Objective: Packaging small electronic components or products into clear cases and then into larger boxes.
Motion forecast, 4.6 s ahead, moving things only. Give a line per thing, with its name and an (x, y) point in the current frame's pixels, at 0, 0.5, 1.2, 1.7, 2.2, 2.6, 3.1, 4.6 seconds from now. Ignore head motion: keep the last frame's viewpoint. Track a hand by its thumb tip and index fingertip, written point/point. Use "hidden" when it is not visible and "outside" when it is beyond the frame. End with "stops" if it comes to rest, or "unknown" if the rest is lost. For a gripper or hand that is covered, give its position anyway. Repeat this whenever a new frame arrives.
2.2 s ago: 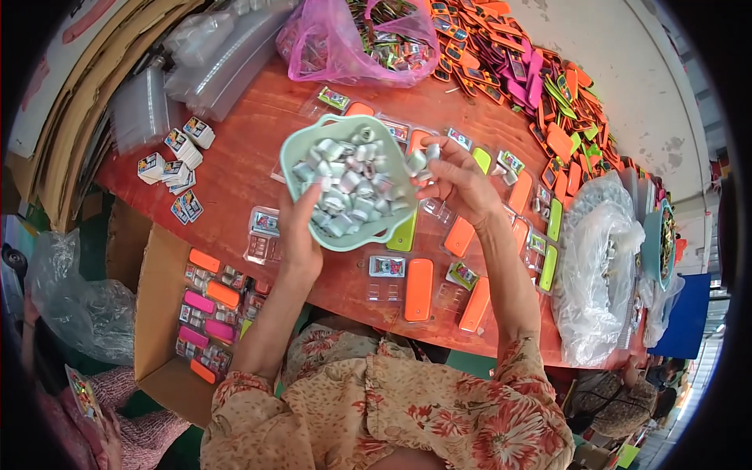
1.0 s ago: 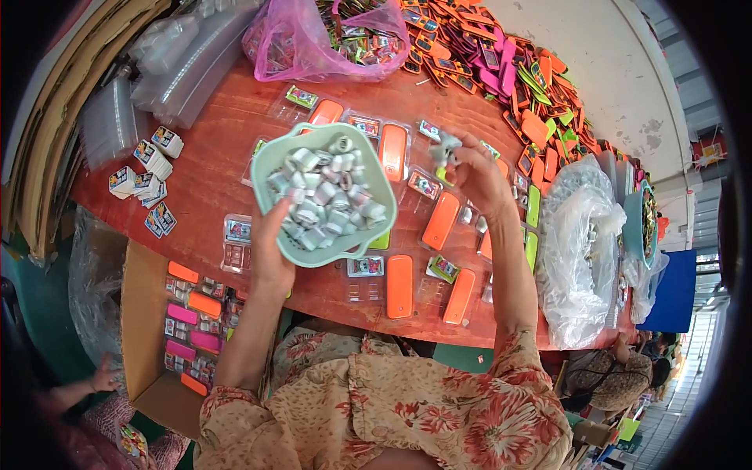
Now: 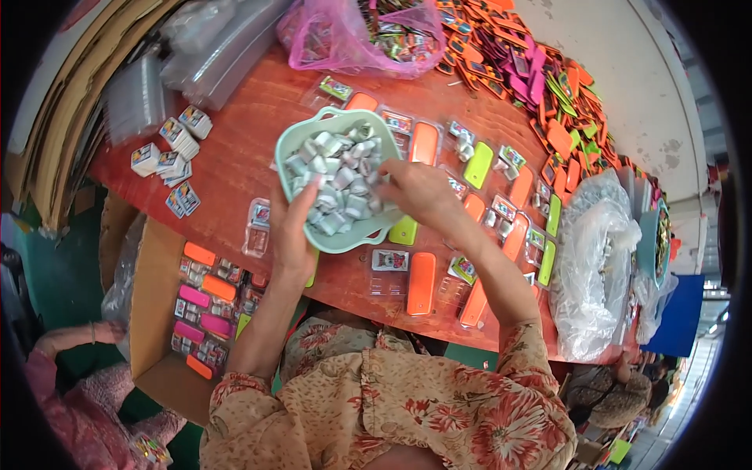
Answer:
mint green plastic basket of small rolls: (340, 180) (318, 174) (329, 170) (309, 179) (276, 186) (242, 182) (233, 184) (244, 185)
pair of small white rolls: hidden hidden hidden hidden (320, 195) (346, 101) (335, 102) (320, 104)
left hand: (316, 187)/(310, 166) (281, 187)/(276, 166) (306, 182)/(295, 168) (280, 193)/(277, 173) (240, 201)/(239, 181) (205, 204)/(204, 186) (196, 209)/(199, 193) (210, 208)/(207, 189)
right hand: (381, 195)/(387, 180) (374, 166)/(374, 162) (392, 153)/(386, 146) (363, 206)/(364, 188) (331, 200)/(325, 186) (347, 91)/(347, 93) (348, 84)/(350, 88) (246, 216)/(248, 194)

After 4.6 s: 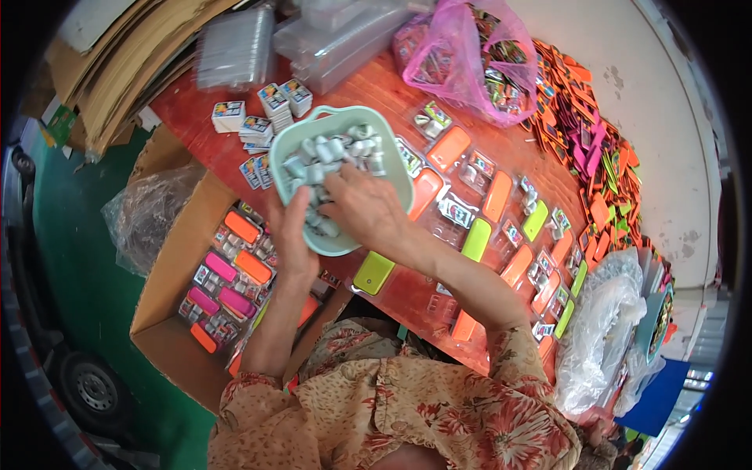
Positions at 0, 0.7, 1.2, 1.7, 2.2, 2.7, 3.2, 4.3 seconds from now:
mint green plastic basket of small rolls: (340, 179) (265, 185) (293, 186) (309, 184) (263, 181) (271, 188) (335, 199) (365, 199)
pair of small white rolls: hidden hidden hidden hidden (373, 200) (347, 236) hidden hidden
left hand: (301, 190)/(294, 169) (220, 206)/(227, 185) (258, 204)/(253, 183) (277, 200)/(266, 180) (222, 200)/(231, 181) (229, 208)/(230, 186) (301, 212)/(291, 188) (320, 200)/(317, 179)
right hand: (329, 209)/(338, 188) (392, 178)/(392, 170) (384, 183)/(389, 165) (336, 207)/(333, 196) (379, 208)/(376, 191) (366, 242)/(367, 225) (362, 208)/(358, 185) (451, 234)/(448, 219)

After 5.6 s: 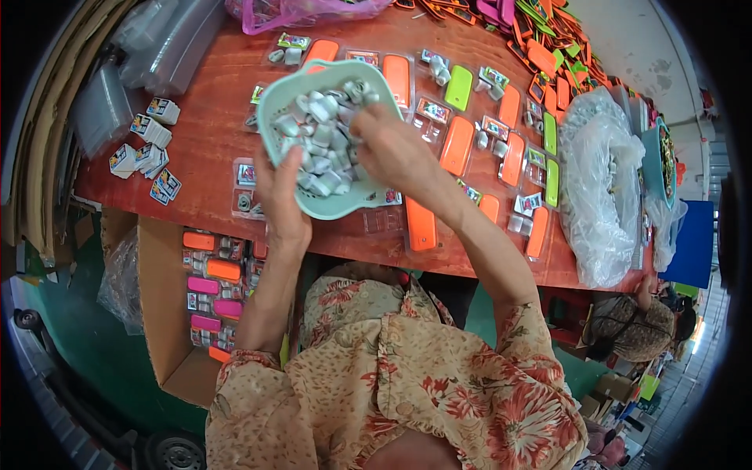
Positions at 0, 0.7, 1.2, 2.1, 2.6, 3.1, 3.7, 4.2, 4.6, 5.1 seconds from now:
mint green plastic basket of small rolls: (329, 137) (294, 128) (269, 137) (362, 152) (391, 135) (411, 139) (438, 147) (426, 147) (430, 151) (497, 177)
pair of small white rolls: hidden (371, 202) (335, 207) (369, 213) (391, 217) stops
small white roll: hidden hidden hidden hidden (409, 162) (496, 183) (475, 201) (456, 216) stops
left hand: (297, 150)/(285, 132) (249, 148)/(250, 127) (227, 164)/(225, 143) (324, 161)/(310, 138) (356, 137)/(343, 114) (373, 135)/(363, 116) (410, 144)/(380, 118) (391, 143)/(374, 123) (397, 148)/(385, 125) (444, 148)/(459, 143)
right hand: (365, 150)/(364, 134) (396, 220)/(394, 212) (345, 210)/(347, 206) (419, 200)/(422, 185) (408, 181)/(414, 159) (487, 198)/(491, 182) (439, 186)/(456, 178) (472, 222)/(477, 210) (420, 193)/(431, 187) (478, 244)/(482, 226)

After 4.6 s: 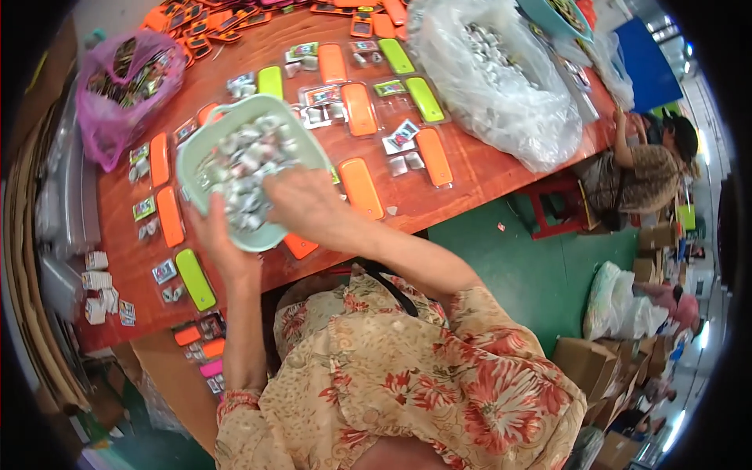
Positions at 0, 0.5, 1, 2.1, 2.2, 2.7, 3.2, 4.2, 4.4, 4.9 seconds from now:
mint green plastic basket of small rolls: (253, 172) (313, 151) (526, 56) (520, 63) stops
pair of small white rolls: hidden hidden hidden hidden hidden hidden (533, 63) (385, 114) (385, 113) (394, 110)
left hand: (216, 194)/(210, 178) (247, 166)/(276, 143) (324, 209)/(315, 186) (406, 192)/(401, 177) (406, 190)/(401, 179) (408, 193)/(405, 181) (395, 178)/(394, 162) (374, 142)/(373, 128) (370, 139)/(371, 126) (383, 118)/(381, 115)
right hand: (278, 207)/(284, 196) (354, 219)/(342, 200) (525, 81)/(529, 79) (417, 164)/(421, 160) (418, 165)/(421, 160) (512, 77)/(517, 76) (536, 55)/(530, 54) (401, 120)/(394, 107) (404, 118)/(398, 100) (405, 108)/(402, 102)

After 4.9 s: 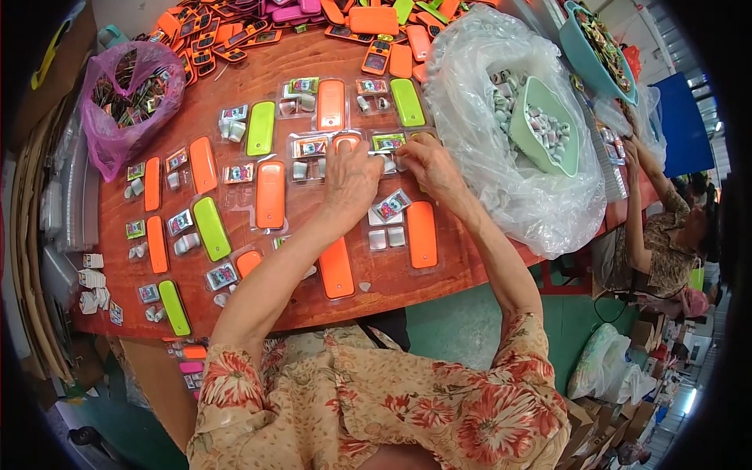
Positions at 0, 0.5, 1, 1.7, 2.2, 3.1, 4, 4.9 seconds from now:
small colorful packet: (391, 204) (391, 204) (390, 205) (382, 225) stops
left hand: (381, 171)/(379, 166) (381, 165)/(379, 165) (377, 167)/(381, 163) (379, 260)/(379, 241) (381, 256)/(378, 250) (322, 140)/(321, 131) (292, 110)/(291, 106) (299, 115)/(297, 109)
right hand: (406, 162)/(405, 154) (406, 158)/(401, 148) (407, 186)/(403, 173) (406, 235)/(408, 230) (395, 162)/(401, 155) (383, 110)/(386, 109) (322, 108)/(323, 97) (317, 110)/(314, 102)

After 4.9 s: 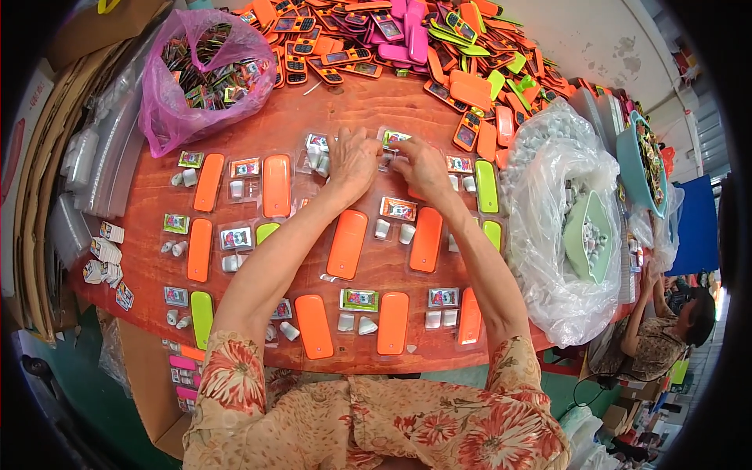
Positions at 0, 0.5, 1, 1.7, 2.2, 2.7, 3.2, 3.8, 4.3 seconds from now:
pair of small white rolls: (317, 161) (317, 161) (317, 161) (317, 154) (282, 143) (268, 169) (321, 148) (329, 153) (312, 161)
small white roll: hidden hidden hidden hidden (275, 138) (228, 156) (230, 173) (236, 177) (258, 184)
left hand: (379, 160)/(379, 154) (327, 127)/(325, 126) (330, 155)/(319, 149) (322, 145)/(318, 136) (277, 134)/(280, 123) (222, 153)/(230, 142) (224, 168)/(232, 157) (230, 172)/(237, 163) (252, 177)/(261, 170)
right hand: (398, 162)/(397, 153) (387, 160)/(389, 157) (388, 154)/(394, 152) (325, 158)/(342, 137) (294, 142)/(302, 131) (274, 158)/(277, 157) (326, 135)/(326, 136) (331, 147)/(348, 143) (302, 139)/(300, 133)

